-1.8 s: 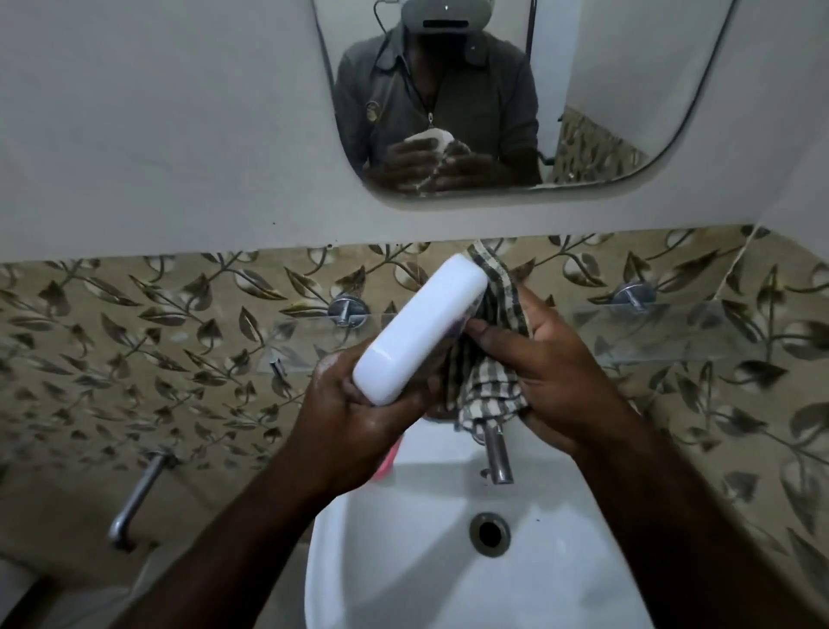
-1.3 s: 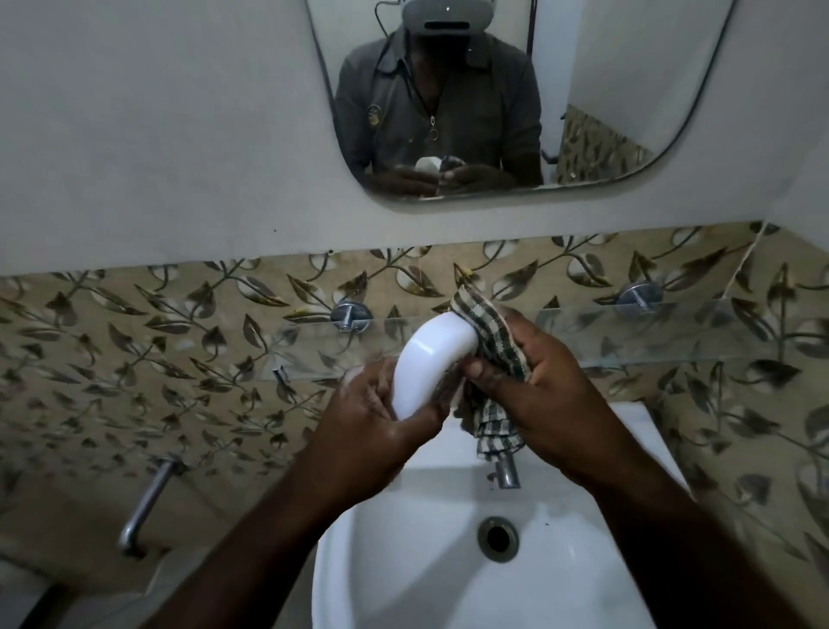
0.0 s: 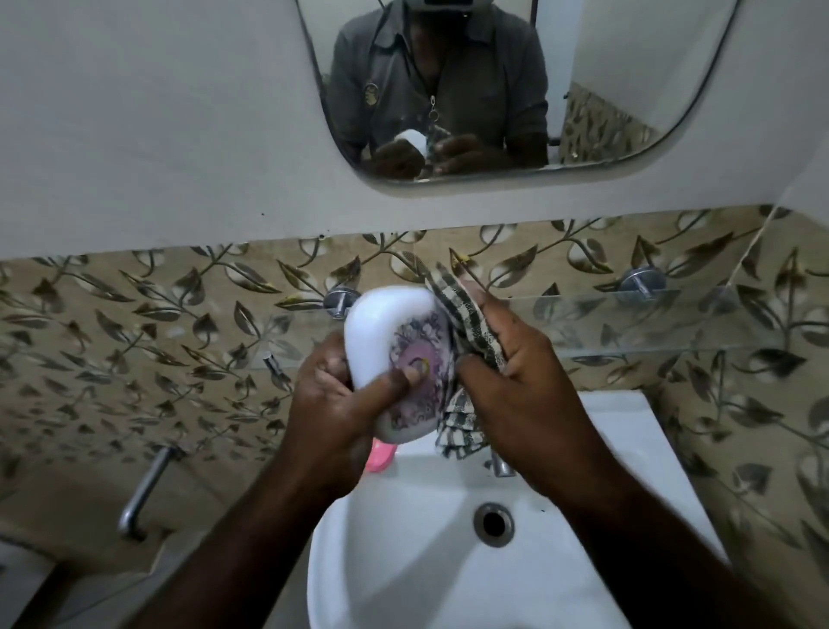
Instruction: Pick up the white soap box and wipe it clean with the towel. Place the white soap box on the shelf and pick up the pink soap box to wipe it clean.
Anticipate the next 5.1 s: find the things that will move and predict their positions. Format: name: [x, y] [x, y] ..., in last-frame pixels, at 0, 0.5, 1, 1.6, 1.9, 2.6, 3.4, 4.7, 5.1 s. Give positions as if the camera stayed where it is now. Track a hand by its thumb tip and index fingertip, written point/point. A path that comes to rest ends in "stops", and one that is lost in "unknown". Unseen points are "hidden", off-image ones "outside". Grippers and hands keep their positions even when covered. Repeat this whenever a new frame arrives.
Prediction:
white soap box lid: [399, 363] [383, 341] [369, 320] [385, 332] [368, 337] [476, 336] [563, 309] [545, 310] [545, 310]
pink slotted soap box: [381, 451] [381, 451] [381, 451] [381, 451] [381, 451] hidden hidden [386, 425] [393, 428]
checkered towel: [465, 361] [501, 358] [370, 368] [372, 381] [405, 379] [533, 358] [554, 418] [427, 498] [417, 501]
left hand: [423, 374]/[409, 319] [392, 343]/[381, 292] [323, 282]/[398, 275] [346, 287]/[416, 303] [325, 286]/[406, 292] [453, 282]/[497, 294] [600, 290]/[549, 251] [402, 453]/[353, 404] [400, 456]/[363, 402]
right hand: [458, 361]/[429, 284] [500, 349]/[496, 304] [419, 392]/[374, 339] [417, 401]/[367, 352] [440, 406]/[399, 351] [532, 347]/[525, 306] [556, 398]/[552, 375] [420, 457]/[413, 442] [407, 437]/[401, 462]

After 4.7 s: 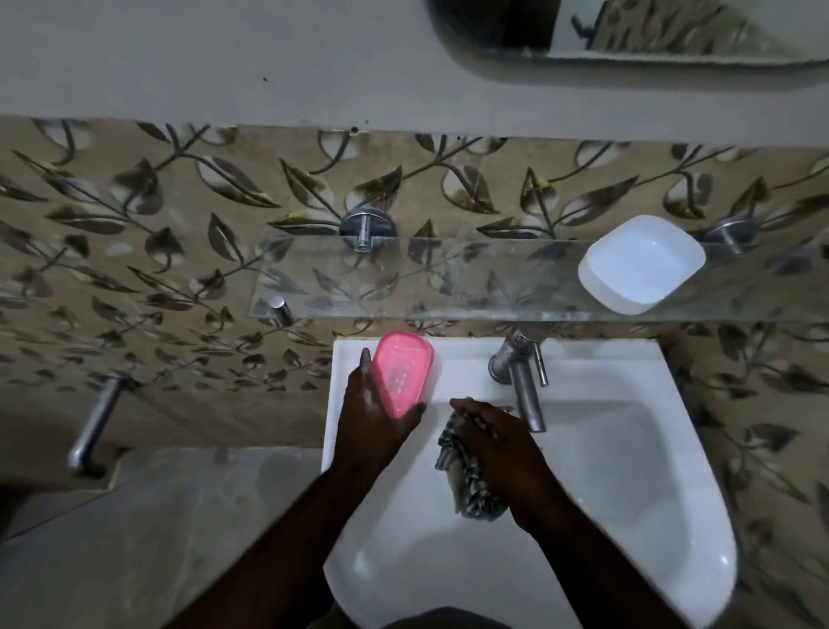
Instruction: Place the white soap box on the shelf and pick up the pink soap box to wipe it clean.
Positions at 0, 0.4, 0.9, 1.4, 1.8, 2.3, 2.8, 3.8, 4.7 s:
pink slotted soap box: [402, 374] [422, 386] [414, 409] [408, 392] [412, 389] [411, 375] [413, 376] [420, 394] [421, 394]
checkered towel: [466, 464] [465, 475] [467, 486] [477, 432] [418, 421] [412, 439] [424, 448] [424, 454] [431, 452]
left hand: [424, 408]/[363, 350] [444, 424]/[387, 354] [386, 354]/[445, 366] [377, 344]/[437, 358] [398, 348]/[444, 362] [383, 331]/[446, 355] [382, 329]/[439, 344] [408, 340]/[439, 355] [396, 339]/[440, 357]
right hand: [455, 419]/[447, 403] [450, 402]/[441, 429] [444, 408]/[429, 441] [470, 416]/[465, 407] [406, 390]/[399, 397] [389, 403]/[391, 420] [393, 415]/[401, 431] [406, 461]/[406, 452] [414, 461]/[418, 463]

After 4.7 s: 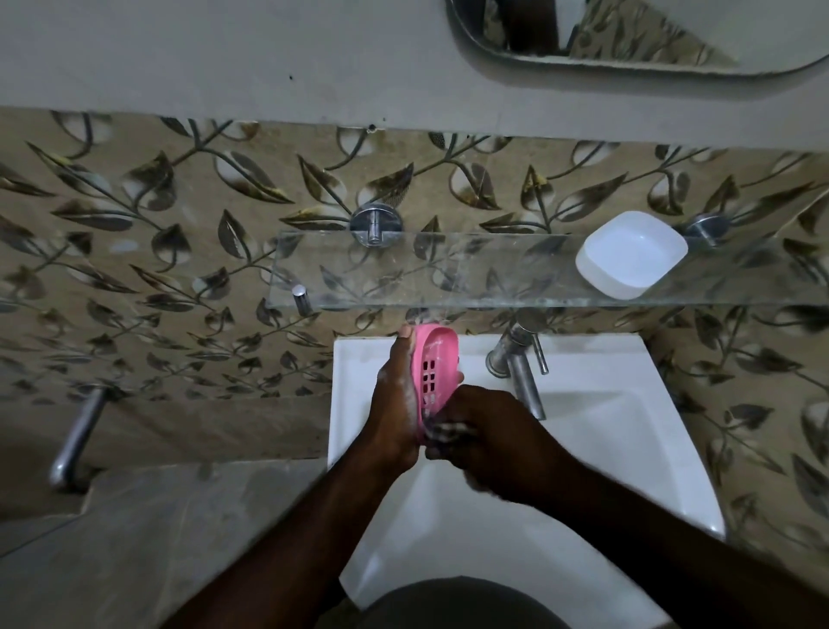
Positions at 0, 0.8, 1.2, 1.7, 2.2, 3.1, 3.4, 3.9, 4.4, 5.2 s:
pink slotted soap box: [434, 380] [433, 380] [433, 378] [433, 376] [426, 389] [426, 392] [425, 389] [430, 390] [416, 378] [411, 374]
checkered towel: [447, 434] [455, 393] [454, 377] [450, 390] [445, 437] [441, 435] [442, 432] [441, 440] [432, 423] [435, 409]
left hand: [410, 326]/[446, 348] [420, 319]/[455, 340] [414, 321]/[459, 336] [410, 326]/[460, 343] [405, 337]/[439, 359] [401, 342]/[438, 362] [399, 336]/[438, 358] [409, 336]/[442, 356] [413, 361]/[431, 342] [411, 354]/[437, 343]
right hand: [430, 445]/[435, 445] [439, 356]/[432, 363] [436, 344]/[424, 346] [428, 358]/[420, 361] [457, 431]/[424, 419] [446, 456]/[428, 440] [440, 444]/[425, 433] [442, 448]/[434, 434] [409, 437]/[411, 424] [418, 417]/[410, 395]

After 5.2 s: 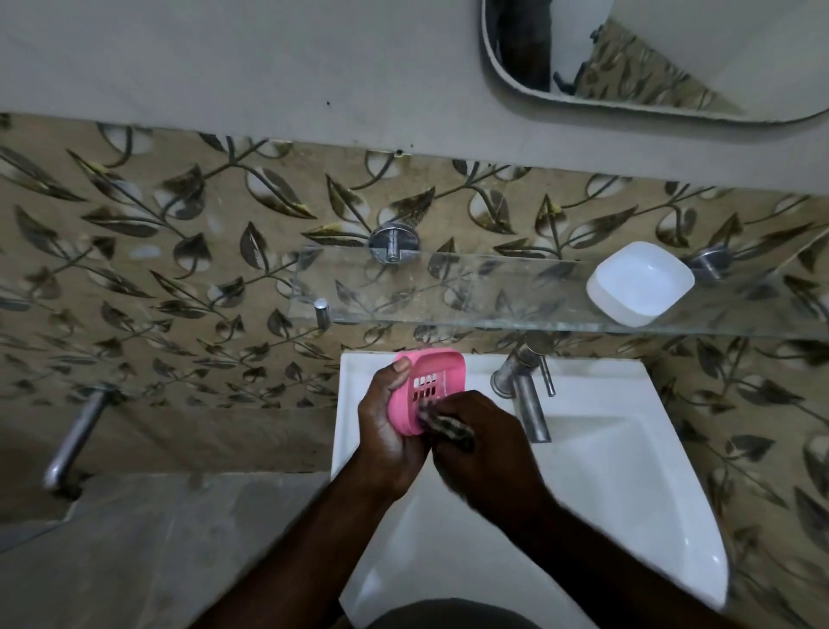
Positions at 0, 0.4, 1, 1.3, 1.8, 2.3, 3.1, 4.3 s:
pink slotted soap box: [426, 390] [425, 389] [432, 386] [428, 381] [429, 390] [447, 401] [480, 408] [500, 402]
checkered towel: [447, 427] [452, 424] [441, 431] [436, 427] [433, 443] [466, 444] [514, 495] [533, 490]
left hand: [428, 371]/[451, 361] [422, 368]/[447, 355] [421, 356]/[447, 357] [412, 352]/[440, 352] [410, 356]/[443, 362] [419, 367]/[456, 375] [466, 364]/[500, 384] [494, 365]/[521, 398]
right hand: [430, 434]/[422, 412] [442, 435]/[433, 406] [428, 448]/[418, 423] [417, 434]/[413, 405] [417, 453]/[408, 427] [457, 465]/[443, 426] [490, 466]/[491, 459] [506, 467]/[497, 454]

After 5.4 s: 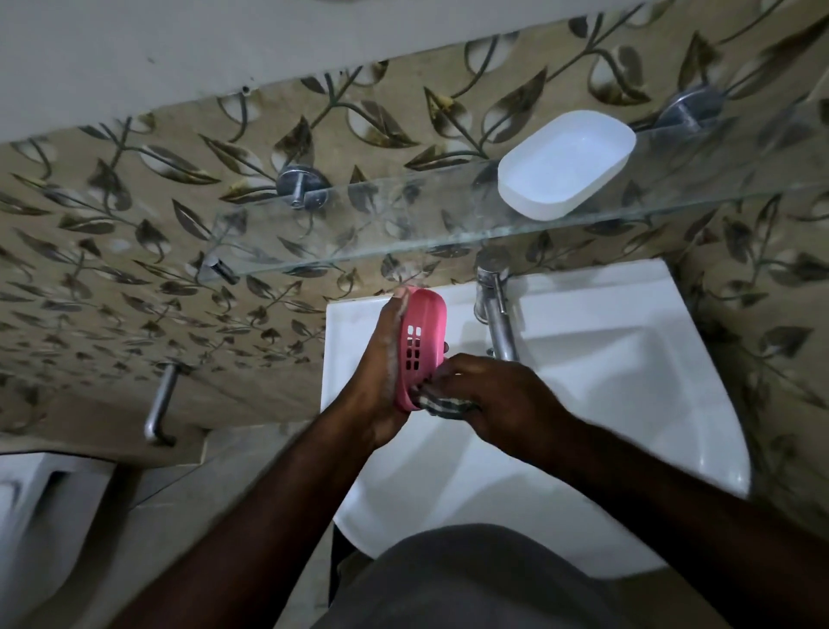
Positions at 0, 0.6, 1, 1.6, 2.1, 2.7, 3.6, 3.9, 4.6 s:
pink slotted soap box: [420, 349] [418, 344] [423, 362] [410, 351] [403, 353] [385, 359] [344, 329] [353, 330] [343, 315]
checkered towel: [443, 402] [498, 362] [443, 367] [438, 408] [419, 384] [462, 358] [366, 316] [360, 338] [345, 293]
left hand: [403, 295]/[445, 326] [380, 302]/[439, 311] [400, 314]/[459, 323] [369, 302]/[426, 312] [368, 307]/[429, 318] [343, 318]/[399, 317] [315, 275]/[375, 283] [315, 274]/[385, 289] [304, 248]/[374, 259]
right hand: [456, 406]/[424, 390] [485, 344]/[490, 317] [424, 347]/[416, 330] [419, 415]/[407, 399] [404, 387]/[396, 372] [461, 316]/[448, 296] [349, 291]/[355, 286] [335, 315]/[341, 311] [340, 296]/[331, 263]

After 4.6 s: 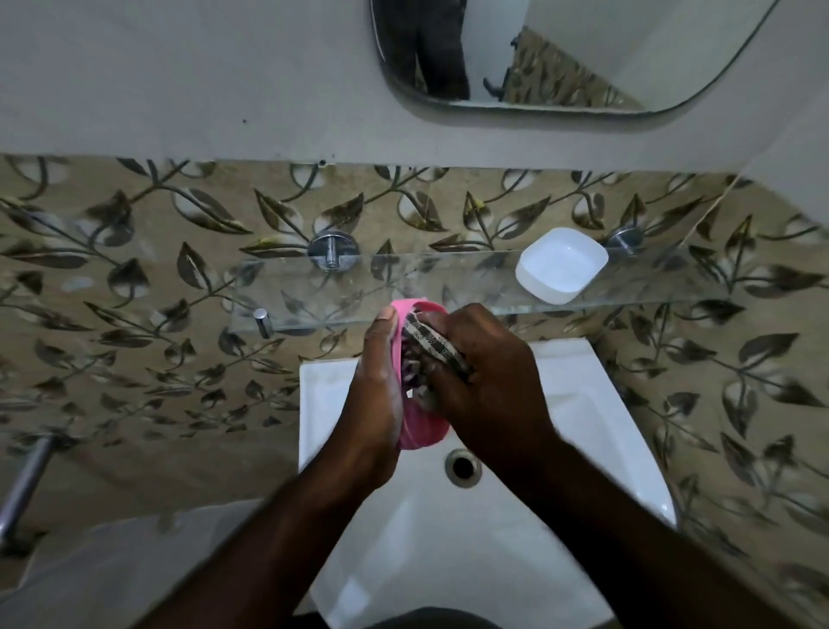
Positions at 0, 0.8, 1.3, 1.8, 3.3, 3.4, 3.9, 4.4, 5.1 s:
pink slotted soap box: [418, 374] [399, 320] [395, 330] [389, 333] [490, 439] [492, 440] [470, 414] [457, 432] [450, 489]
checkered towel: [430, 353] [428, 398] [426, 397] [421, 399] [547, 515] [554, 472] [536, 448] [510, 436] [518, 465]
left hand: [395, 310]/[444, 324] [377, 259]/[421, 273] [356, 282]/[419, 299] [359, 286]/[403, 289] [505, 389]/[477, 368] [516, 387]/[459, 354] [438, 356]/[452, 374] [443, 372]/[464, 373] [398, 397]/[462, 427]
right hand: [426, 356]/[417, 325] [394, 350]/[402, 372] [384, 377]/[392, 382] [402, 363]/[425, 381] [518, 473]/[507, 468] [539, 436]/[518, 422] [516, 417]/[501, 401] [486, 418]/[484, 416] [500, 439]/[499, 428]

